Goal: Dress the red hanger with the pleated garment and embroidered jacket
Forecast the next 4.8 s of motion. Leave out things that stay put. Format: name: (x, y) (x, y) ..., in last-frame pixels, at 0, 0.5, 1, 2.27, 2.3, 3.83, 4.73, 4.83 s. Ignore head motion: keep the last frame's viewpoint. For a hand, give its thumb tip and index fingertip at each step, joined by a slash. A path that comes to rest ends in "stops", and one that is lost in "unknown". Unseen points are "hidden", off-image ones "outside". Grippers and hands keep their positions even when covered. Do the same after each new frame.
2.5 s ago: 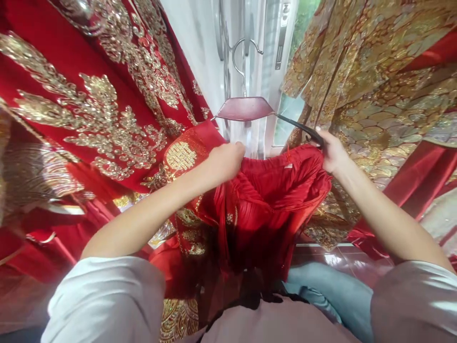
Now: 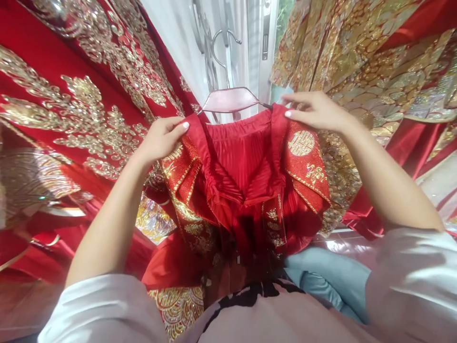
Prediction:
red pleated garment: (243, 186) (241, 185) (241, 184) (241, 177) (242, 178) (238, 174) stops
right hand: (286, 114)/(287, 113) (272, 109)/(289, 116) unknown

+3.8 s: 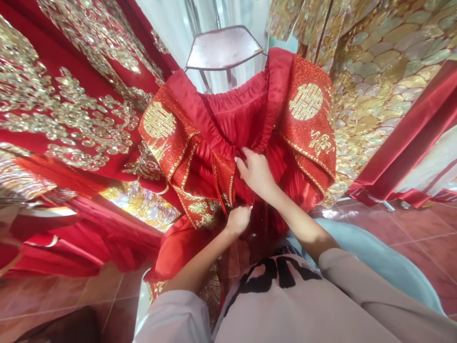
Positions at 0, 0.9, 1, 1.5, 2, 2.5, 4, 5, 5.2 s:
red pleated garment: (239, 152) (237, 154) (237, 153) (238, 154) (240, 153) (247, 154) (245, 163) (244, 159) (244, 158)
left hand: (250, 207)/(247, 214) (267, 180)/(263, 174) (263, 178)/(261, 177) (250, 183)/(249, 198) (253, 179)/(245, 197) (211, 166)/(210, 161) (257, 144)/(238, 161) (226, 126)/(227, 138) (222, 124)/(220, 142)
right hand: (238, 159)/(236, 158) (257, 200)/(254, 205) (258, 199)/(255, 204) (252, 179)/(246, 176) (264, 178)/(259, 176) (320, 130)/(300, 114) (245, 144)/(233, 148) (269, 114)/(271, 123) (273, 117)/(279, 124)

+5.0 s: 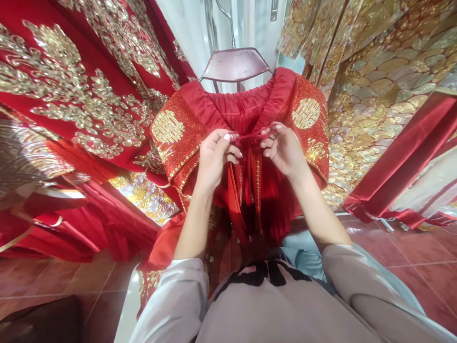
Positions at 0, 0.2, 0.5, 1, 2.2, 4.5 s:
red pleated garment: (244, 162) (244, 161) (244, 163) (244, 166) (244, 165) (267, 170)
red jacket with gold embroidery: (161, 262) (161, 262) (161, 262) (161, 262) (161, 262) outside
left hand: (231, 131)/(230, 141) (227, 128)/(224, 144) (231, 137)/(222, 150) (209, 124)/(216, 112) (195, 91)/(186, 102) unknown
right hand: (270, 124)/(272, 132) (274, 127)/(280, 134) (276, 130)/(282, 129) (315, 163)/(328, 138) (311, 83)/(311, 86) (180, 252)/(171, 245)

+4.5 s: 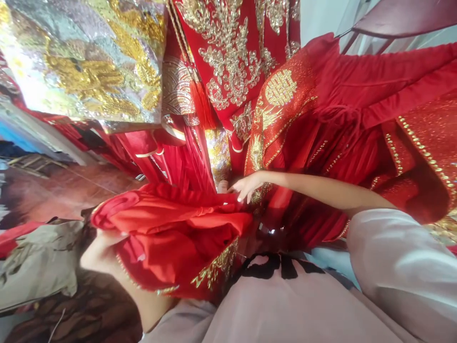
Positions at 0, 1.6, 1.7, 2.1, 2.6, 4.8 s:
red jacket with gold embroidery: (175, 238) (276, 133) (278, 130) (290, 140) (291, 142) (284, 139)
right hand: (238, 208)/(227, 200) (354, 2)/(348, 1) (349, 18)/(336, 19) (344, 14)/(326, 20) (332, 20)/(334, 24) outside

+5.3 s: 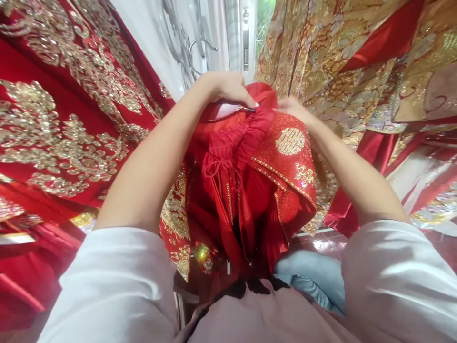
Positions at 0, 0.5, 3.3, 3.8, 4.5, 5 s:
red jacket with gold embroidery: (179, 200) (188, 202) (284, 104) (291, 114) (163, 202) (207, 186)
left hand: (255, 110)/(242, 102) (261, 94)/(260, 103) unknown
right hand: (275, 107)/(279, 109) (288, 106)/(285, 122) (285, 74)/(288, 89) (292, 86)/(295, 94) (295, 158)/(293, 143) (250, 171)/(251, 150)

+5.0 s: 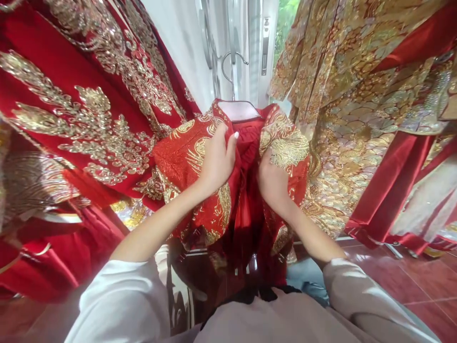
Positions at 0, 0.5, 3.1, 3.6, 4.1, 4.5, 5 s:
red jacket with gold embroidery: (228, 181) (228, 187) (238, 184) (239, 183) (238, 180) (239, 179) (239, 173)
left hand: (238, 133)/(233, 143) (240, 140)/(240, 142) (209, 137)/(205, 138) (199, 123)/(192, 140) unknown
right hand: (270, 168)/(271, 148) (246, 186)/(240, 164) (283, 127)/(285, 127) (288, 130)/(290, 122) (270, 109)/(272, 121) (274, 160)/(283, 140) (263, 206)/(264, 199)

